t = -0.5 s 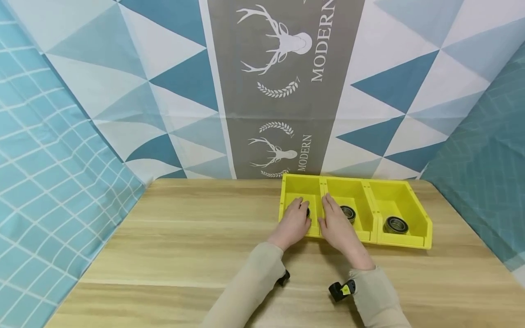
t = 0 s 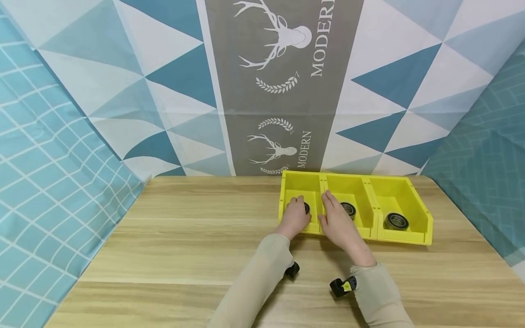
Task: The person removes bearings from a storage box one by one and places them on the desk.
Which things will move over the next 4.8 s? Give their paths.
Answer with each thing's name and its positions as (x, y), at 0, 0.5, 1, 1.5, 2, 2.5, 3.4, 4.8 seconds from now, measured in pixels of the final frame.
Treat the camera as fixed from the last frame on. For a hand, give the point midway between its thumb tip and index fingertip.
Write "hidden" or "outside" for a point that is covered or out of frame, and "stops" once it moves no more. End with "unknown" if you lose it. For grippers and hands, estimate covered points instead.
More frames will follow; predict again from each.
black and silver ball bearing: (305, 209) (305, 207) (304, 206) (306, 209) (304, 210) (301, 214) (282, 228) (267, 244)
left hand: (302, 206) (302, 206) (306, 204) (307, 208) (306, 209) (302, 213) (286, 228) (269, 246)

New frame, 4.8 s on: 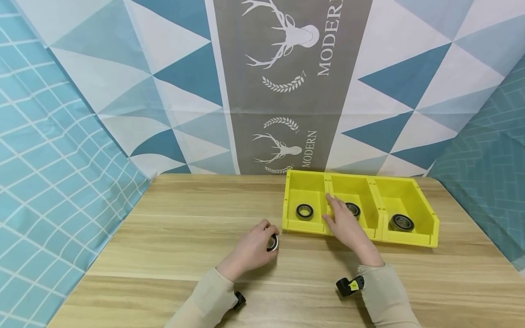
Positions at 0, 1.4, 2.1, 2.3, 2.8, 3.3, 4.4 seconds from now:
left hand: (273, 245) (269, 257) (269, 256) (270, 257) (270, 256) (276, 251) (304, 209)

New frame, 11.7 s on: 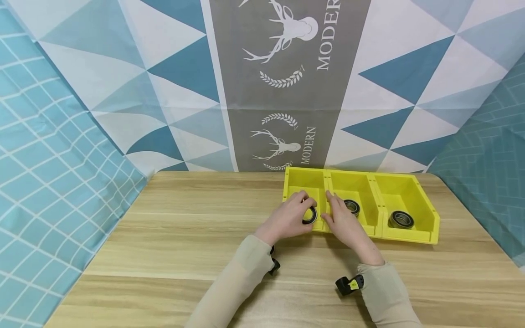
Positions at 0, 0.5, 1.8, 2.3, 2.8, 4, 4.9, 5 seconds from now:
black and silver ball bearing: (308, 215) (303, 223) (308, 256) (306, 258) stops
left hand: (310, 217) (306, 228) (308, 263) (304, 266) stops

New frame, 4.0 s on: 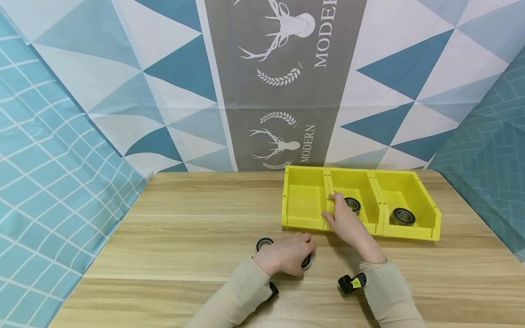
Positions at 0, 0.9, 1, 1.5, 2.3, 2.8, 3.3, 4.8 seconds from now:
left hand: (301, 267) (304, 269) (305, 268) (300, 227) (290, 219) stops
right hand: (324, 204) (324, 204) (324, 204) (324, 204) (324, 204) (324, 205) (324, 204) (343, 204)

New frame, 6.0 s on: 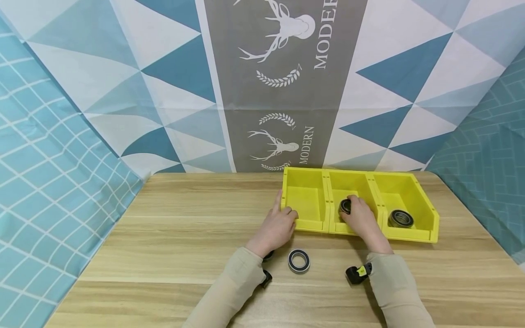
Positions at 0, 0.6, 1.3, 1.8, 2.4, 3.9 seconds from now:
black and silver ball bearing: (347, 206) (347, 206) (348, 207) (348, 205) (349, 206) (349, 221)
right hand: (342, 205) (342, 204) (342, 204) (343, 202) (344, 204) (341, 222)

